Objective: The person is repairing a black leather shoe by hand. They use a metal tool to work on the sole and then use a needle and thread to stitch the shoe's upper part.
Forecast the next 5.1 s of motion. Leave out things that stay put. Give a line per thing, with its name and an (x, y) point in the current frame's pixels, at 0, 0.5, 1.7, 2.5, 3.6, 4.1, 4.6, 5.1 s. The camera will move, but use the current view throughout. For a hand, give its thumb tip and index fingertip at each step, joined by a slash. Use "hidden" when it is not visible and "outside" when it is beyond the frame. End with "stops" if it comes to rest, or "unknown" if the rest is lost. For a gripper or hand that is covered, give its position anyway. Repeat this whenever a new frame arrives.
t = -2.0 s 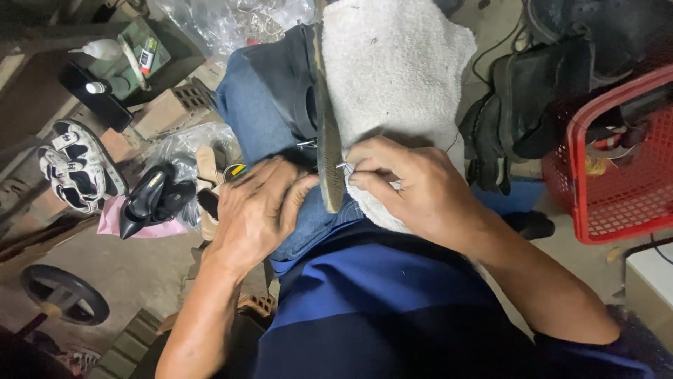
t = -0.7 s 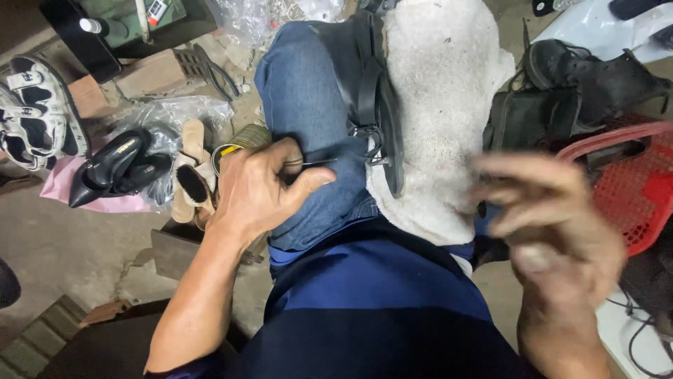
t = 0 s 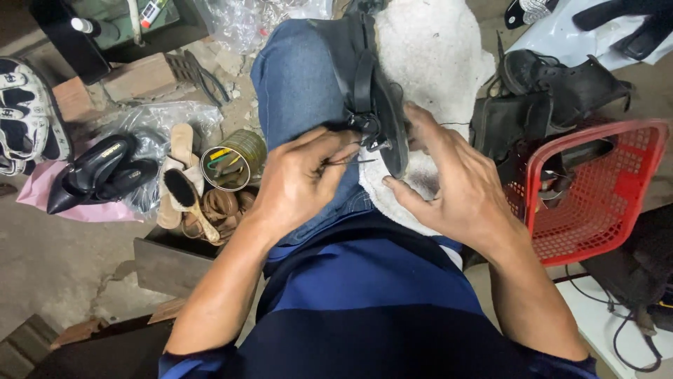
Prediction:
black leather sandal: (370, 89) (380, 92) (379, 93) (369, 80) (371, 98) (383, 104) (380, 103) (394, 107)
stitching awl with wooden handle: (336, 163) (348, 112) (343, 171) (341, 124) (344, 137) (348, 96) (355, 88) (383, 85)
left hand: (340, 154)/(354, 145) (384, 115)/(377, 137) (380, 161)/(381, 165) (384, 121)/(366, 141) (373, 172)/(375, 174) (378, 96)/(376, 106) (375, 87)/(371, 100) (394, 91)/(391, 94)
right hand: (388, 181)/(408, 110) (404, 163)/(422, 99) (398, 170)/(421, 102) (386, 135)/(383, 121) (383, 202)/(375, 199) (407, 195)/(388, 192) (397, 139)/(398, 89) (509, 120)/(495, 121)

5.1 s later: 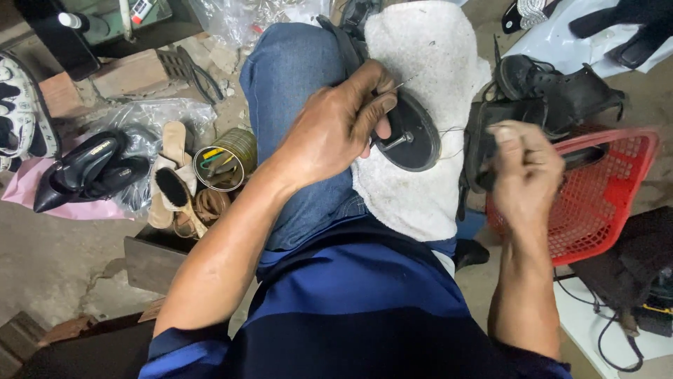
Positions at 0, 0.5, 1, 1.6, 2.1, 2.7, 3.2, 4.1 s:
black leather sandal: (391, 116) (395, 115) (384, 96) (390, 94) (411, 106) (409, 109) (404, 112) (438, 108)
stitching awl with wooden handle: (381, 95) (381, 99) (395, 110) (399, 128) (420, 139) (407, 158) (406, 161) (440, 130)
black thread: (454, 132) (458, 166) (471, 75) (471, 75) hidden hidden (533, 156) hidden
left hand: (392, 101)/(388, 105) (392, 106)/(386, 113) (400, 115)/(397, 124) (403, 128)/(413, 125) (418, 137)/(433, 129) (424, 162)/(427, 121) (425, 155)/(421, 140) (438, 103)/(440, 97)
right hand: (506, 130)/(492, 130) (559, 154)/(542, 183) (437, 182)/(443, 145) (440, 172)/(451, 164) (477, 169)/(481, 172) (512, 141)/(528, 120) (589, 152)/(566, 198) (499, 122)/(477, 167)

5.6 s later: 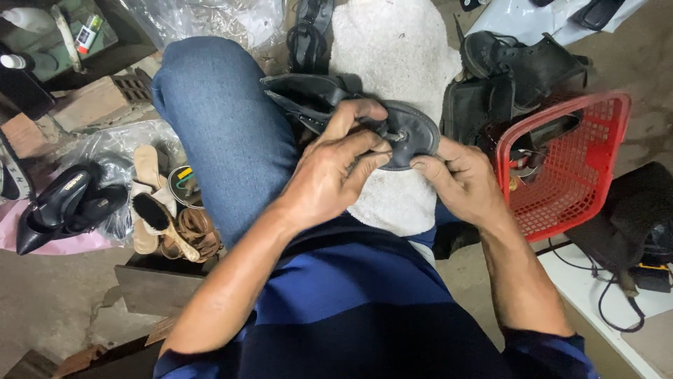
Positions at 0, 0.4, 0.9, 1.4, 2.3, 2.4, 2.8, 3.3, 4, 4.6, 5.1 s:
black leather sandal: (357, 111) (361, 115) (367, 106) (362, 100) (347, 103) (348, 102) (349, 105) (338, 104) (344, 100) (339, 101) (335, 103)
stitching awl with wooden handle: (366, 154) (358, 156) (390, 111) (357, 127) hidden hidden hidden hidden hidden hidden hidden
left hand: (388, 156)/(383, 153) (383, 151)/(380, 132) (406, 114)/(387, 109) (361, 137)/(355, 109) (341, 203)/(363, 164) (340, 202)/(363, 162) (334, 204)/(359, 159) (331, 197)/(362, 151) (329, 184)/(357, 141) (333, 182)/(361, 131) (321, 187)/(359, 133)
right hand: (418, 162)/(406, 147) (425, 145)/(433, 174) (422, 144)/(434, 171) (411, 131)/(421, 166) (400, 154)/(393, 193) (399, 154)/(393, 193) (385, 166)/(381, 194) (374, 171)/(375, 178) (387, 146)/(395, 159) (376, 143)/(387, 145) (376, 140)/(393, 154)

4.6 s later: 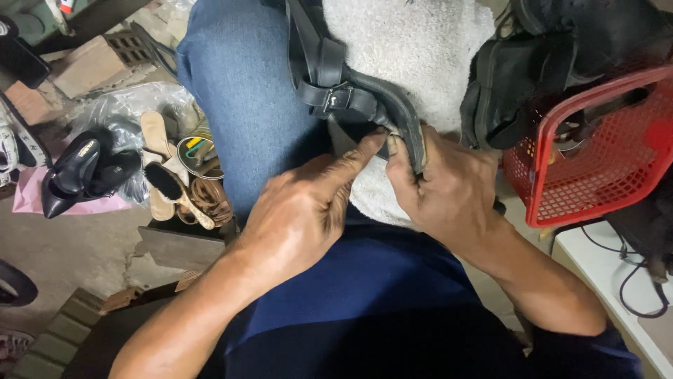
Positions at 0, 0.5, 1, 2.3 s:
left hand: (342, 189)/(377, 133) (329, 191)/(375, 129) (328, 196)/(377, 125) (305, 183)/(377, 134)

